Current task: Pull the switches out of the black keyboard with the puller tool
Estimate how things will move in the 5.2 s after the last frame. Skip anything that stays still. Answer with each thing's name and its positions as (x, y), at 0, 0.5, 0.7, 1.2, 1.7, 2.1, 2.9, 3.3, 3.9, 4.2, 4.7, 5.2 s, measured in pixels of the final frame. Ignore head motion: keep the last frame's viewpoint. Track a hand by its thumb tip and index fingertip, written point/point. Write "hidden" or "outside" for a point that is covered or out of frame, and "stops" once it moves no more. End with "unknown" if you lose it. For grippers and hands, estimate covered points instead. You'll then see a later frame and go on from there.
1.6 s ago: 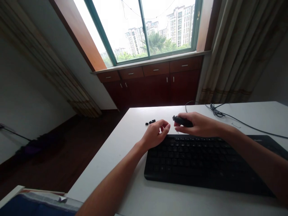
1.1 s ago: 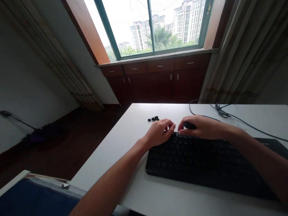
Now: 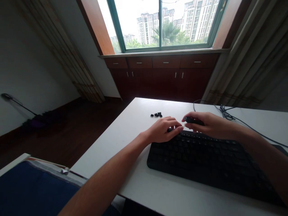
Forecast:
black switch puller tool: (194, 121) (194, 123) (192, 123) (189, 121) (187, 121) (187, 121) (188, 124) (190, 124) (194, 126) (194, 127) (198, 124) (212, 115)
left hand: (183, 130)/(183, 131) (181, 127)/(181, 128) (182, 131)/(185, 130) (179, 124)/(179, 127) (175, 118)/(178, 119) (175, 119)/(178, 118) (175, 118)/(178, 118) (175, 118)/(178, 117) (218, 144)/(195, 117) (215, 145)/(194, 121) (213, 150)/(200, 128) (194, 135)/(191, 126)
right hand: (186, 126)/(183, 123) (187, 128)/(186, 129) (185, 128)/(183, 126) (181, 128)/(178, 121) (179, 126)/(179, 122) (180, 126)/(178, 122) (184, 130)/(177, 124) (182, 126)/(181, 123) (188, 127)/(188, 119) (189, 127)/(189, 122) (191, 122)/(193, 120) (204, 108)/(208, 108)

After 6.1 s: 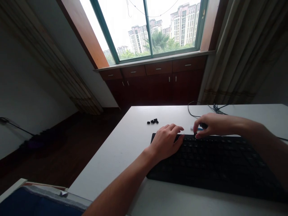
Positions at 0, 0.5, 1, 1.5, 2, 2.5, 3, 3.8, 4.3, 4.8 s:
black switch puller tool: (203, 125) (192, 123) (194, 113) (194, 116) (187, 116) (184, 120) (182, 126) (181, 130) (184, 127) (188, 124)
small black keycap: (195, 136) (169, 128) (149, 121) hidden hidden hidden hidden hidden hidden hidden
left hand: (184, 136)/(185, 131) (184, 132)/(183, 128) (156, 120)/(154, 120) (155, 122)/(154, 119) (161, 122)/(156, 116) (162, 115)/(162, 114) (166, 122)/(165, 125) (172, 132)/(169, 137) (172, 130)/(170, 134) (199, 155)/(189, 130)
right hand: (195, 136)/(198, 128) (181, 129)/(184, 131) (183, 117)/(184, 118) (185, 108)/(185, 106) (184, 110)/(183, 109) (182, 110)/(181, 115) (177, 125)/(177, 128) (173, 135)/(175, 132) (176, 128)/(179, 128) unknown

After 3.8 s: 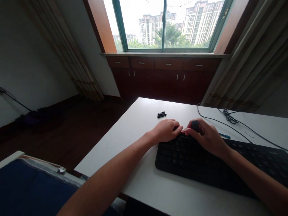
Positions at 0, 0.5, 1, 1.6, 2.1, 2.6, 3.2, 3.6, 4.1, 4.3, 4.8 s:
black switch puller tool: (195, 127) (200, 124) (206, 122) (213, 120) (209, 121) (204, 125) (207, 123) (208, 122) (214, 122) (216, 120) (213, 121)
small black keycap: hidden hidden hidden hidden hidden hidden hidden hidden hidden (202, 138) (163, 116)
left hand: (184, 128)/(178, 133) (183, 126)/(180, 130) (215, 153)/(203, 129) (195, 136)/(197, 135) (167, 119)/(168, 119) (174, 118)/(175, 117) (207, 137)/(202, 123) (207, 148)/(206, 129) (202, 143)/(203, 131) (203, 141)/(203, 138) (168, 117)/(169, 116)
right hand: (186, 131)/(188, 129) (192, 124)/(194, 125) unknown

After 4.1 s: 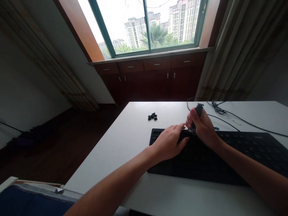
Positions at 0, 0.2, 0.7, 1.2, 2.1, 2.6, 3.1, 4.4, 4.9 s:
black switch puller tool: (196, 117) (198, 115) (195, 117) (243, 121) (267, 141) (226, 129) (182, 116) (188, 117) (182, 121)
black keyboard: (211, 155) (211, 155) (211, 155) (211, 155) (201, 154) (196, 155) stops
small black keycap: hidden (189, 134) (152, 117) hidden hidden hidden hidden hidden hidden
left hand: (189, 139)/(190, 127) (190, 137)/(191, 134) (157, 118)/(158, 117) (157, 119)/(156, 115) (165, 121)/(155, 130) (173, 127)/(169, 129) (180, 131)/(177, 120) (175, 124)/(176, 125) (174, 123)/(175, 124)
right hand: (191, 110)/(192, 114) (194, 107)/(194, 112) (190, 111)/(189, 114) (231, 122)/(237, 122) (258, 140)/(263, 142) unknown

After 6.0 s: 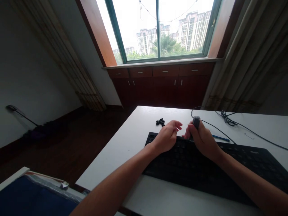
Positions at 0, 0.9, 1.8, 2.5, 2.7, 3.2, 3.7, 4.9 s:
black switch puller tool: (195, 127) (198, 125) (189, 123) (191, 126) (195, 123) (189, 125) (186, 131) (193, 127)
left hand: (177, 129)/(183, 127) (194, 140)/(190, 133) (188, 135)/(185, 135) (176, 123)/(184, 129) (173, 120)/(184, 128) (175, 120)/(182, 126) (174, 121)/(182, 127) (194, 154)/(190, 137)
right hand: (189, 125)/(188, 128) (198, 119)/(191, 123) (185, 127)/(186, 122) (189, 131)/(187, 125) (195, 122)/(192, 121) (185, 129)/(186, 122) (182, 139)/(181, 130) (189, 126)/(188, 130)

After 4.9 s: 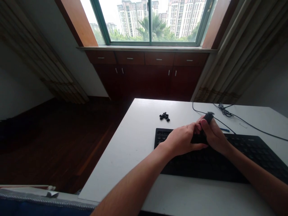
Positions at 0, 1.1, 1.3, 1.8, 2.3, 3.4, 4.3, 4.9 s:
black switch puller tool: (206, 122) (210, 120) (212, 119) (215, 118) (210, 120) (204, 123) (208, 127) (210, 124)
small black keycap: hidden hidden (197, 135) (173, 120) hidden hidden hidden hidden
left hand: (209, 148)/(201, 131) (201, 137)/(198, 125) (202, 138)/(199, 134) (176, 120)/(176, 120) (178, 118)/(178, 117) (205, 132)/(198, 127) (195, 121)/(191, 117) (199, 125)/(196, 122)
right hand: (202, 121)/(200, 125) (209, 115)/(206, 118) (213, 113)/(210, 116) (212, 114)/(208, 115) (211, 114)/(206, 113) (205, 122)/(197, 116) (200, 129)/(196, 121) (204, 125)/(198, 120)

